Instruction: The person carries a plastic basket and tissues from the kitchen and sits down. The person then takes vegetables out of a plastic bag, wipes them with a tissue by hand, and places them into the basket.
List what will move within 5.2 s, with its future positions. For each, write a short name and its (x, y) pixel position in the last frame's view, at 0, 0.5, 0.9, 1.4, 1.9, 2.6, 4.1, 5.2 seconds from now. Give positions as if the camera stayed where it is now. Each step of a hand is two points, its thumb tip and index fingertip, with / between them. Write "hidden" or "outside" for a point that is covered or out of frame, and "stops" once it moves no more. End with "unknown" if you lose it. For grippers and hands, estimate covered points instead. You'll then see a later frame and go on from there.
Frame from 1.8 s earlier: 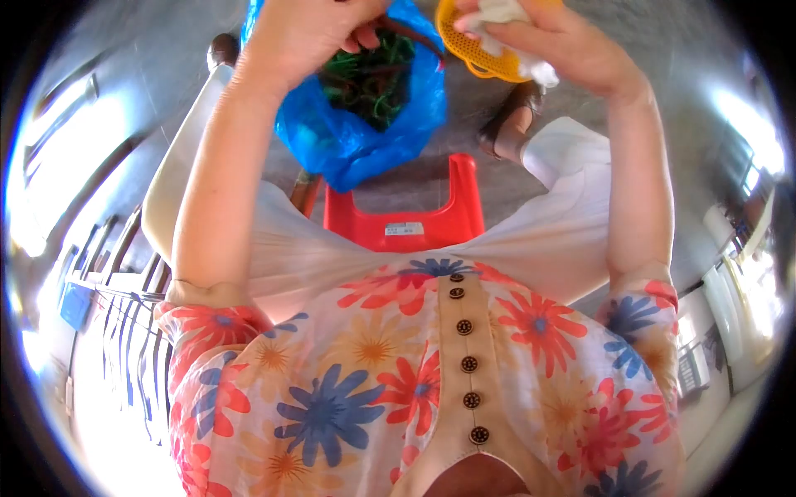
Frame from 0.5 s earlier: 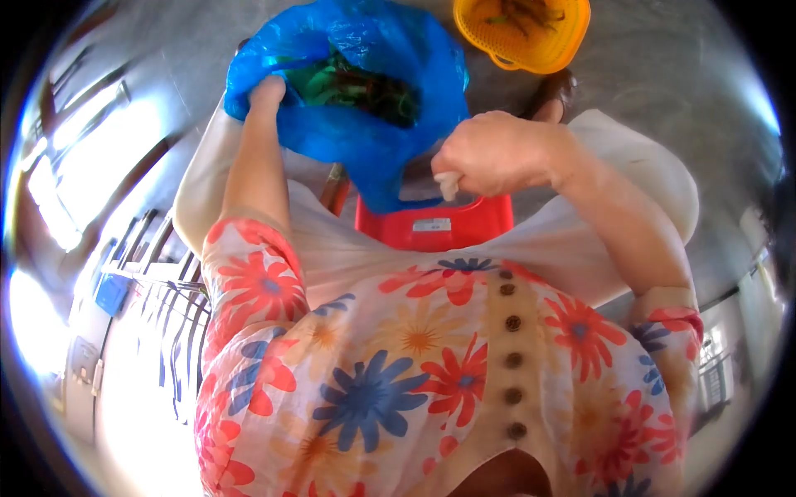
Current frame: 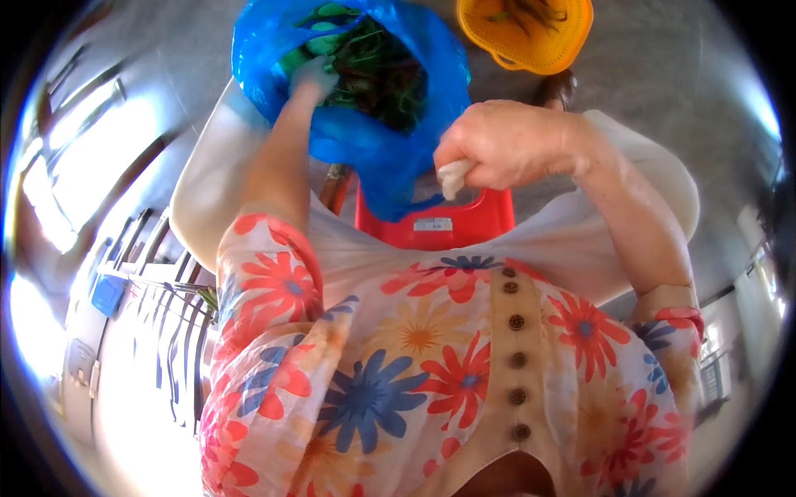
white tissue: (453, 176) (451, 162) (455, 47) (393, 51) (421, 38) (480, 19) outside outside
blue plastic bag: (354, 93) (353, 93) (330, 98) stops
orange-red chili pepper: hidden hidden (363, 70) (416, 73) (355, 13) (450, 13) outside outside
left hand: (336, 73)/(324, 62) (363, 69)/(360, 67) (330, 11)/(331, 10) outside outside (422, 28)/(416, 46) outside outside/(414, 5)
right hand: (473, 181)/(467, 179) (468, 171)/(456, 170) (456, 27)/(445, 20) (390, 37)/(380, 40) (415, 40)/(408, 45) outside outside outside

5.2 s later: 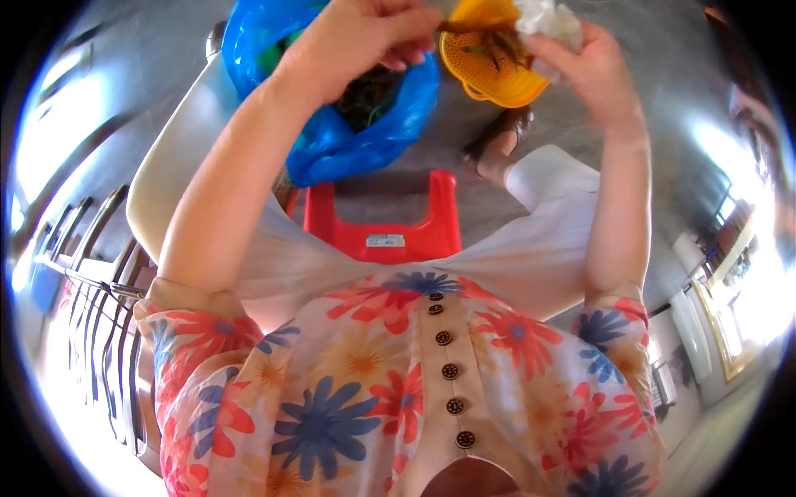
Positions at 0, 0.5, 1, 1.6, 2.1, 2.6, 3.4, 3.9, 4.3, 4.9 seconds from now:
white tissue: (547, 25) (560, 40) (511, 25) (473, 52) (411, 160) (479, 87) (480, 12) (468, 22) (452, 61) (453, 35)
blue plastic bag: (342, 97) (342, 97) (342, 97) (342, 97) (340, 111) (340, 112) (334, 117) stops
long green chili pepper: hidden hidden hidden hidden hidden hidden (452, 33) (429, 47) (498, 95) (473, 78)
left hand: (427, 15)/(426, 32) (324, 74)/(330, 62) (343, 75)/(335, 69) (310, 84)/(297, 93) (310, 48)/(290, 53) (315, 44)/(308, 45) (373, 10)/(374, 24) outside outside/(433, 10) outside
right hand: (527, 41)/(526, 33) (555, 32)/(556, 24) (516, 36)/(510, 6) (472, 46)/(472, 48) (429, 158)/(419, 148) (489, 111)/(492, 93) (479, 30)/outside (506, 10)/(458, 14) (478, 16)/(441, 33) (479, 13)/(448, 14)

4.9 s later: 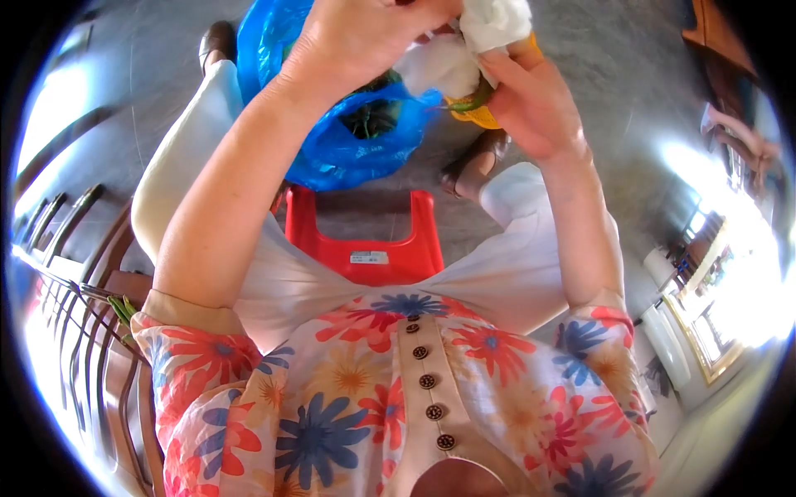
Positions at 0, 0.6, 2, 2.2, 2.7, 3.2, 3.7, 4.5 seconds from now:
white tissue: (466, 47) (452, 81) (468, 77) (460, 75) (472, 91) (510, 51) (500, 55) (462, 110)
long green chili pepper: (483, 87) (490, 87) (466, 88) (461, 96) (479, 96) (488, 52) (484, 79) (466, 72)
left hand: (460, 3)/(465, 3) (459, 38)/(461, 25) (459, 27)/(454, 25) (457, 34)/(448, 34) (461, 25)/(461, 26) outside (466, 21)/(471, 11) (469, 49)/(469, 22)
right hand: (494, 29)/(463, 28) (486, 40)/(461, 45) (488, 43)/(468, 56) (477, 77)/(463, 88) (481, 73)/(454, 71) (566, 46)/(507, 32) (534, 63)/(482, 56) (463, 87)/(440, 101)

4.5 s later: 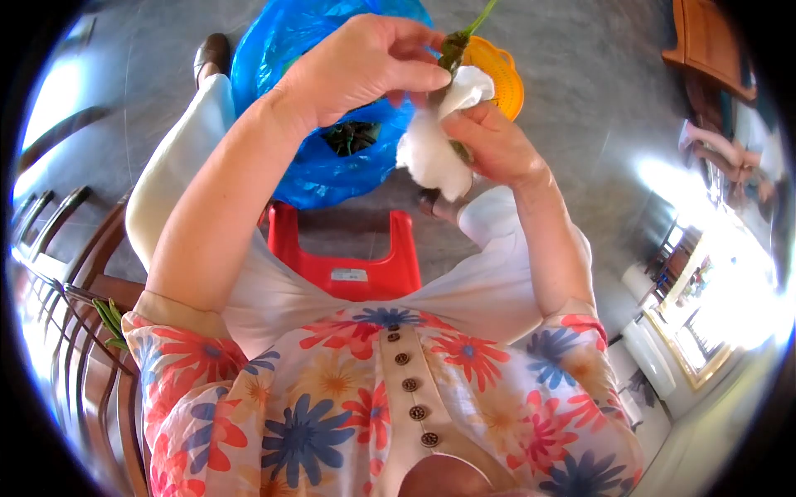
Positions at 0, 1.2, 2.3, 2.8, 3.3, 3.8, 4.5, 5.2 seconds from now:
white tissue: (440, 134) (502, 83) (451, 124) (427, 180) (424, 120) (380, 104) (487, 64) (472, 64)
blue plastic bag: (333, 118) (333, 118) (337, 114) (341, 116) (351, 120) stops
long green chili pepper: (445, 99) (437, 37) hidden hidden hidden hidden hidden hidden
wrinkled brown-green chili pepper: hidden hidden hidden hidden hidden (378, 90) (457, 91) (453, 100)
left hand: (449, 79)/(450, 53) (411, 12)/(413, 2) (411, 191)/(423, 173) (335, 125)/(329, 114) (309, 84)/(307, 84) (363, 54)/(357, 56) (426, 28)/(427, 43) (446, 61)/(437, 69)
right hand: (442, 113)/(420, 125) (503, 95)/(493, 88) (474, 138)/(461, 116) (450, 187)/(443, 184) (451, 131)/(433, 111) (391, 113)/(378, 105) (491, 66)/(473, 51) (464, 84)/(447, 83)

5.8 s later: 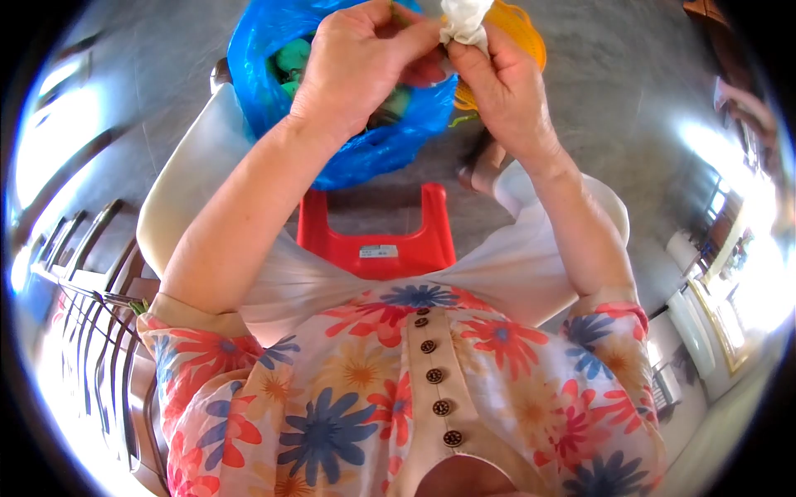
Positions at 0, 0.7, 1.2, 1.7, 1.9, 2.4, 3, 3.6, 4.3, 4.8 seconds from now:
white tissue: (465, 21) (490, 32) (469, 43) (470, 53) (465, 53) (479, 49) (552, 38) (497, 37) (457, 38) (485, 47)
wrinkled brown-green chili pepper: (453, 65) (486, 88) (467, 62) (460, 41) (465, 48) (470, 33) hidden hidden hidden hidden
curled red-brown chili pepper: hidden hidden hidden hidden hidden hidden hidden hidden (471, 75) (483, 58)
left hand: (431, 24)/(431, 31) (443, 30)/(445, 42) (430, 17)/(433, 22) (423, 6)/(427, 5) (421, 5)/(425, 4) (418, 0)/outside (345, 91)/(349, 73) (358, 86)/(350, 92) (421, 20)/(422, 18) (447, 46)/(438, 40)
right hand: (456, 42)/(444, 39) (496, 21)/(474, 14) (465, 35)/(444, 48) (483, 38)/(459, 54) (470, 45)/(450, 49) (485, 30)/(464, 20) (551, 52)/(548, 44) (501, 48)/(492, 42) (470, 30)/(438, 38) (479, 21)/(465, 32)

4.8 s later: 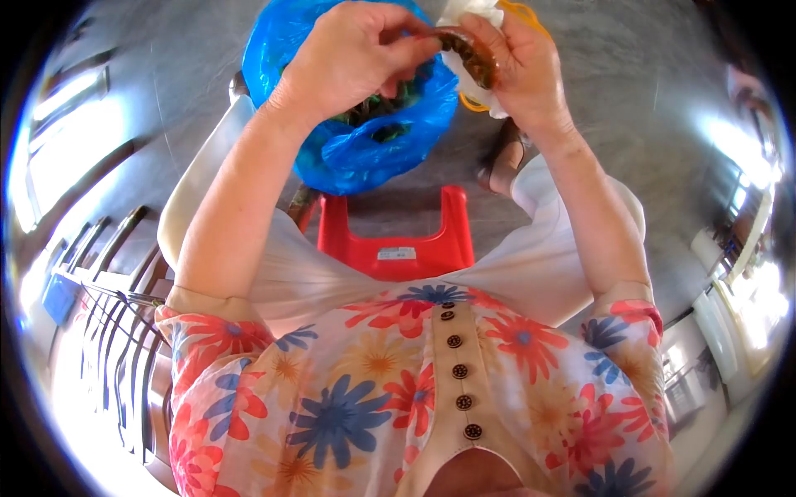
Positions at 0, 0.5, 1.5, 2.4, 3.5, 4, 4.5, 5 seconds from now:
white tissue: (475, 43) (458, 75) (463, 75) (476, 69) (469, 57) (477, 55) (468, 51) (490, 56)
curled red-brown chili pepper: (475, 55) (509, 76) (501, 78) (499, 65) (488, 84) (464, 66) (436, 44) (469, 40)
left hand: (438, 46)/(431, 41) (438, 67)/(430, 70) (419, 46)/(424, 31) (423, 46)/(441, 28) (442, 61)/(442, 35) (440, 51)/(442, 27) (429, 40)/(432, 21) (444, 65)/(450, 35)
right hand: (466, 19)/(455, 31) (475, 54)/(452, 48) (473, 51)/(440, 46) (489, 46)/(459, 46) (469, 49)/(452, 42) (468, 53)/(455, 40) (464, 48)/(454, 42) (496, 22)/(471, 20)

